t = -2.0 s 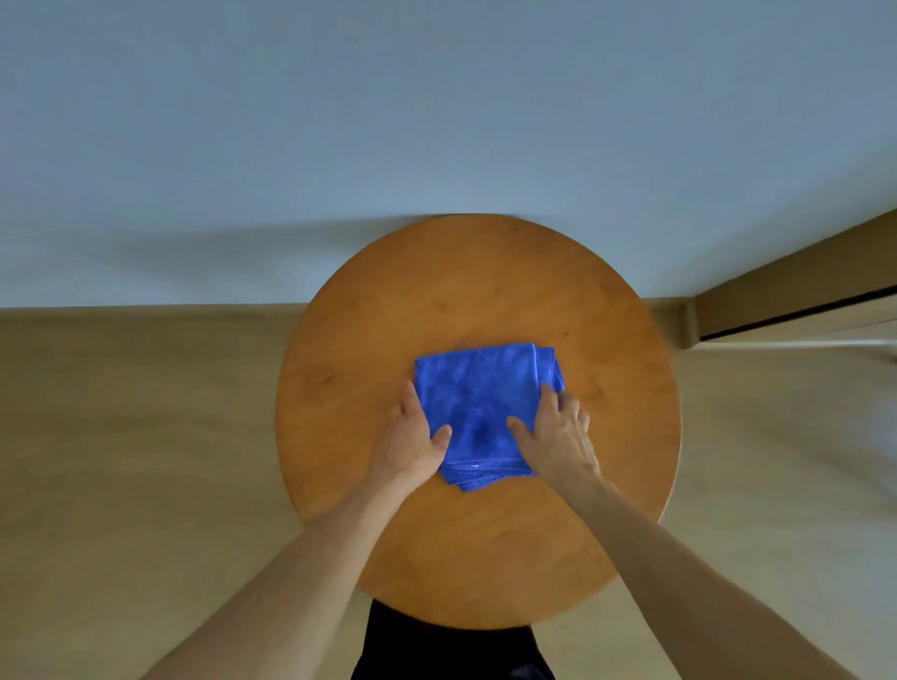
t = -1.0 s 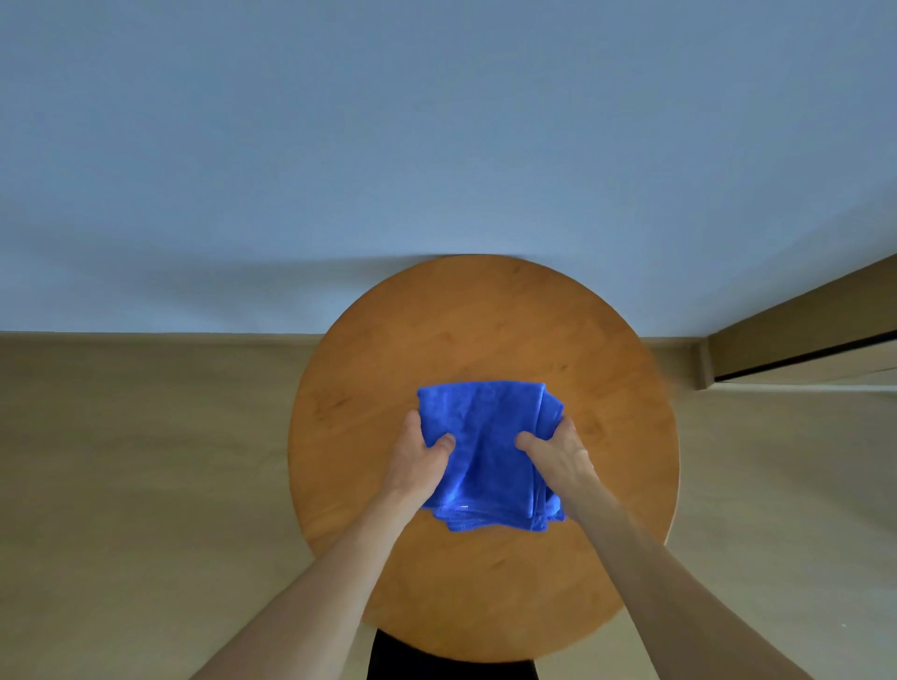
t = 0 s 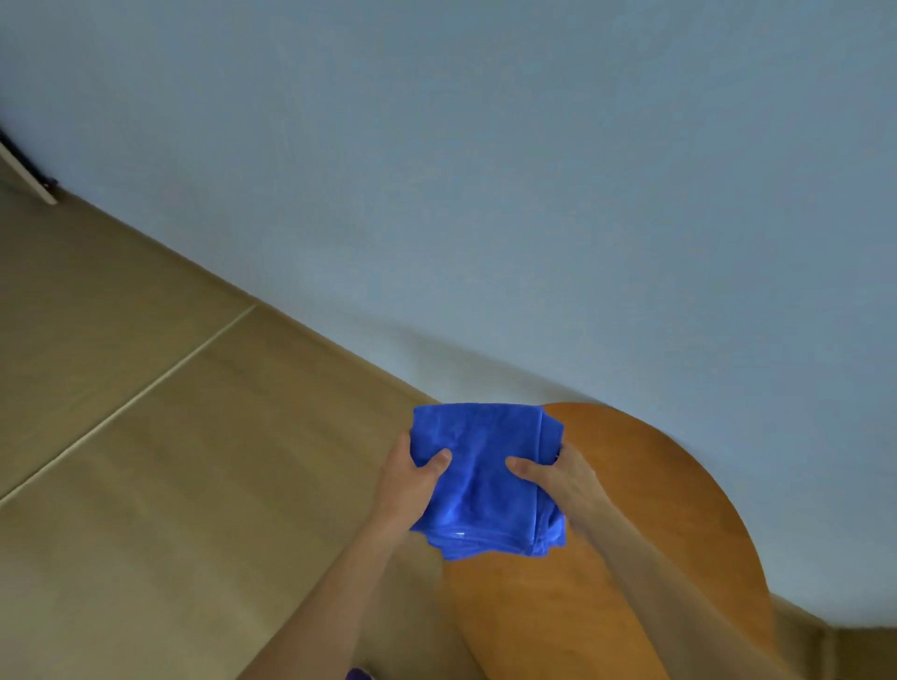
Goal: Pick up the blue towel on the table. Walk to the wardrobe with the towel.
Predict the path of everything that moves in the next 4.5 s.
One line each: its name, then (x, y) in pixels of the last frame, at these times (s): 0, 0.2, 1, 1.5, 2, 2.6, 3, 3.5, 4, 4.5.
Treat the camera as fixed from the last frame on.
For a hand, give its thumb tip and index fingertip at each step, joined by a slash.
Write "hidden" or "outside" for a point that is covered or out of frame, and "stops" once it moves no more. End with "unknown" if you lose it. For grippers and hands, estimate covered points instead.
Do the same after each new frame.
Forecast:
blue towel: (485, 477) (394, 466) (4, 462) outside outside outside outside outside outside outside
left hand: (440, 451)/(434, 439) (346, 441)/(340, 432) outside outside outside outside outside outside outside outside
right hand: (500, 456)/(517, 441) (410, 438)/(427, 429) (6, 409)/(19, 397) outside outside outside outside outside outside outside

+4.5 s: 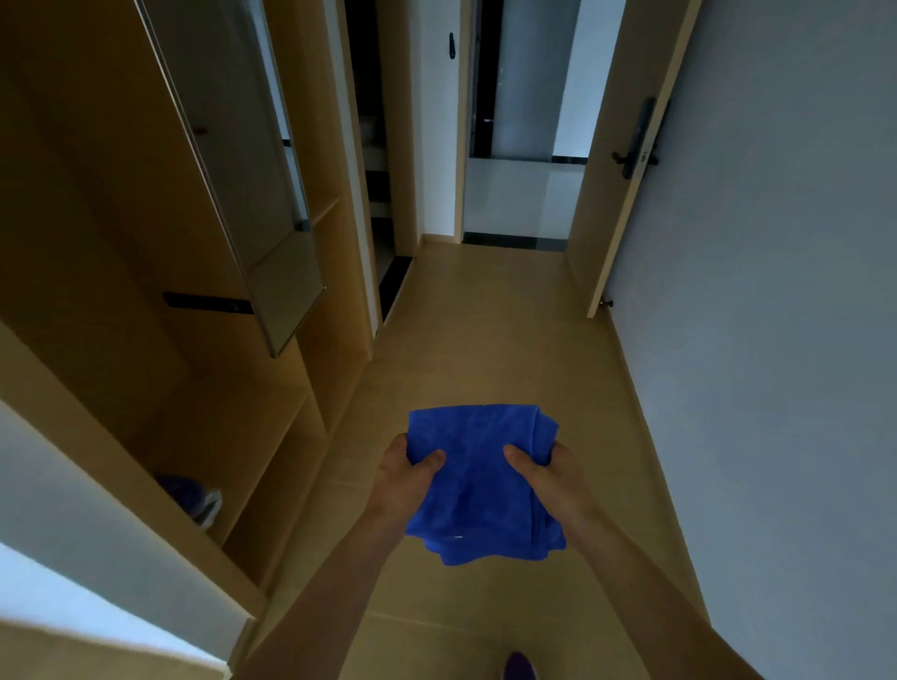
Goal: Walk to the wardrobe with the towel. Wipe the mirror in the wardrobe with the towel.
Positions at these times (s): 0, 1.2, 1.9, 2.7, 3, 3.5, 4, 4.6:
blue towel: (481, 481) (445, 302) (369, 264) (343, 220) (320, 194) (302, 171) (311, 155) (323, 122)
left hand: (438, 447)/(432, 447) (414, 292)/(408, 294) (337, 259)/(334, 259) (315, 218)/(310, 214) (292, 189)/(286, 188) (279, 157)/(266, 156) (283, 140)/(275, 142) (311, 105)/(287, 109)
right hand: (506, 442)/(507, 440) (454, 283)/(453, 282) (372, 245)/(372, 247) (339, 205)/(336, 208) (316, 178)/(312, 180) (298, 159)/(295, 159) (307, 140)/(297, 138) (318, 103)/(302, 103)

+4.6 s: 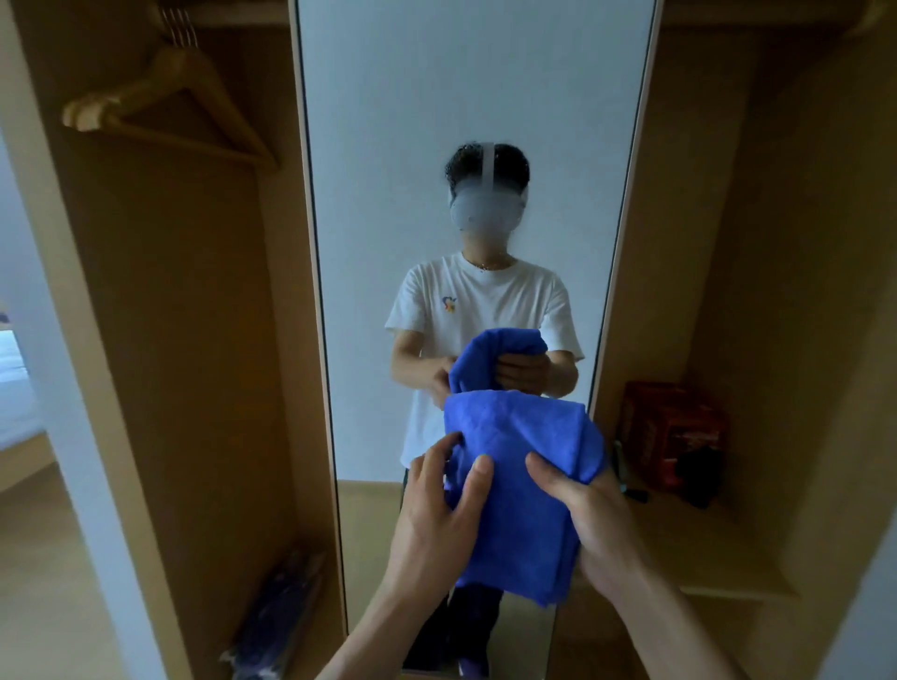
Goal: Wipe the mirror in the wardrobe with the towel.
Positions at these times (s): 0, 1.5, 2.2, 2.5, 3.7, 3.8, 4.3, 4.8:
blue towel: (519, 494) (431, 356) (375, 144) (401, 87) (363, 137) (368, 135) outside (413, 93)
left hand: (486, 456)/(467, 434) (400, 261)/(399, 260) (341, 132)/(312, 93) (341, 73)/(314, 52) (263, 66)/(298, 61) (269, 71)/(301, 61) (276, 77)/(297, 60) (293, 62)/(300, 64)
right hand: (520, 459)/(522, 438) (406, 312)/(425, 284) (336, 122)/(354, 79) (389, 80)/outside (348, 169)/(310, 108) (355, 162)/(316, 105) outside (388, 105)/(350, 40)

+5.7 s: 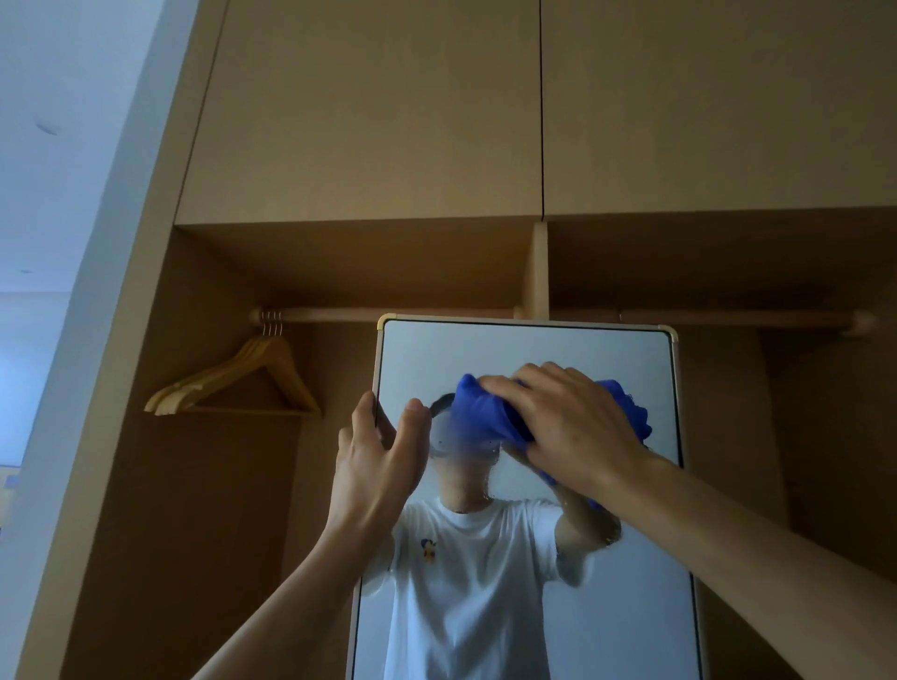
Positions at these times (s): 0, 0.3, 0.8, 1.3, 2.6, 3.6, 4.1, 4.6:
blue towel: (537, 423) (556, 372) (552, 391) (563, 399) (630, 367) (660, 390) (642, 394) (548, 395)
left hand: (420, 404)/(375, 386) (427, 401)/(373, 386) (422, 409)/(377, 392) (425, 409)/(377, 391) (513, 403)/(486, 356) (548, 377)/(533, 320) (438, 380)/(408, 333) (429, 400)/(396, 339)
right hand: (514, 421)/(485, 373) (544, 355)/(516, 311) (532, 389)/(506, 347) (545, 393)/(518, 353) (622, 355)/(599, 306) (650, 359)/(674, 335) (641, 363)/(675, 345) (534, 363)/(566, 343)

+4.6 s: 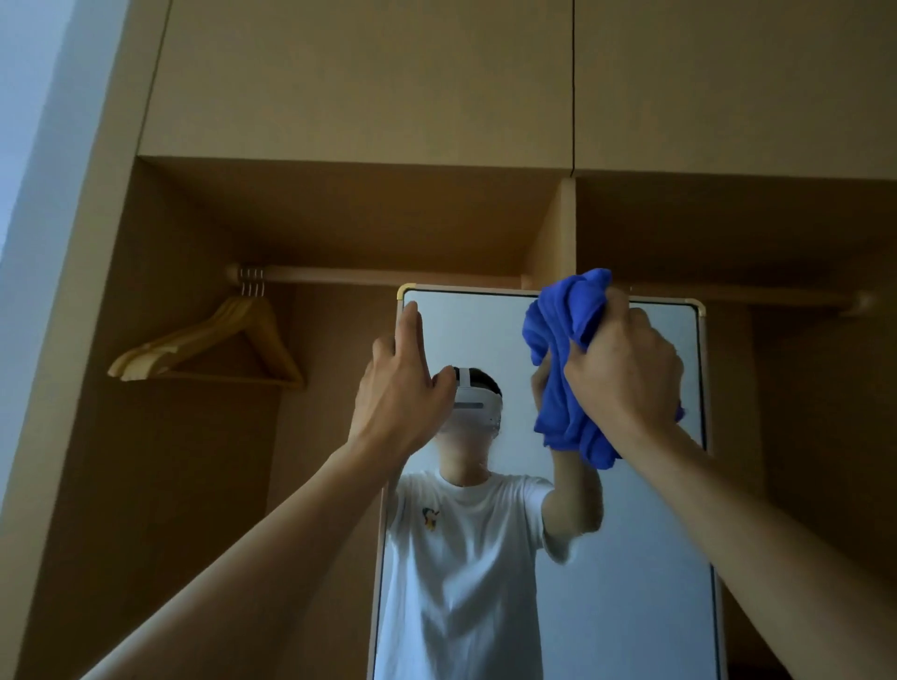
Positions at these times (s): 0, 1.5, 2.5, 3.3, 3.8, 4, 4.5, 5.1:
blue towel: (577, 365) (687, 375) (442, 401) (458, 413) (456, 510) (464, 473) (502, 424) (534, 408)
left hand: (447, 368)/(410, 299) (439, 378)/(390, 335) (372, 381)/(391, 368) (350, 404)/(410, 430) (359, 417)/(412, 433) (371, 418)/(410, 449) (387, 439)/(407, 471) (398, 448)/(401, 452)
right hand: (564, 330)/(599, 309) (693, 334)/(731, 322) (430, 363)/(454, 337) (445, 419)/(418, 374) (444, 515)/(414, 473) (454, 470)/(424, 426) (487, 426)/(462, 391) (518, 413)/(491, 368)

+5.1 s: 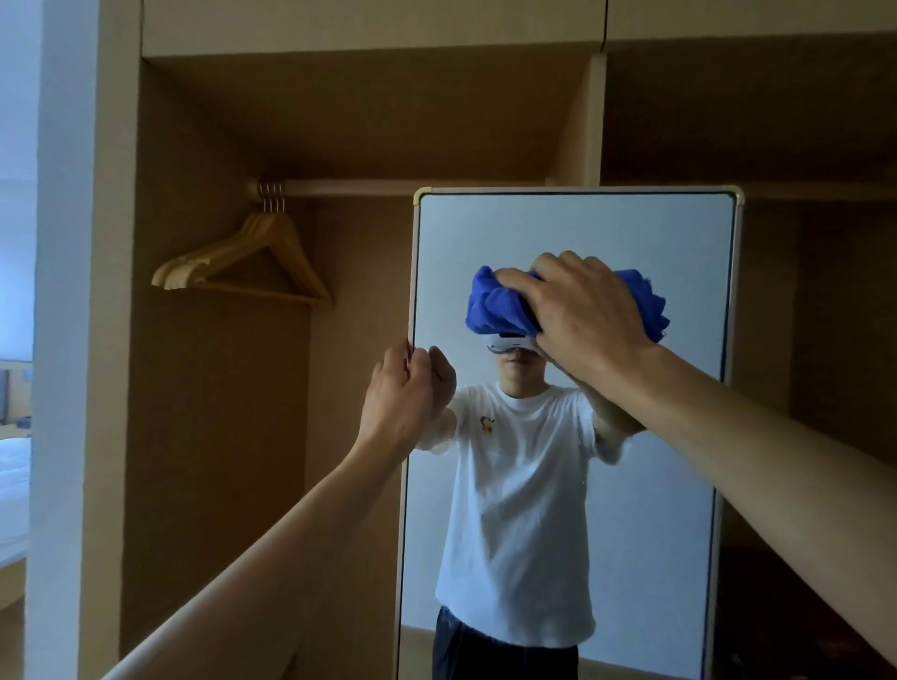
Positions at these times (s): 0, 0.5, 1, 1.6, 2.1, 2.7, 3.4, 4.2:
blue towel: (549, 307) (582, 323) (603, 361) (650, 367) (677, 333) (691, 385) (706, 350) (517, 352)
left hand: (419, 346)/(423, 352) (461, 354)/(407, 325) (473, 363)/(405, 333) (465, 371)/(401, 341) (461, 374)/(403, 344) (461, 382)/(403, 348) (450, 371)/(403, 347) (411, 336)/(422, 356)
right hand: (534, 312)/(508, 268) (561, 336)/(532, 301) (583, 361)/(548, 328) (637, 370)/(599, 339) (655, 328)/(622, 290) (681, 392)/(649, 349) (717, 316)/(719, 299) (516, 332)/(520, 290)

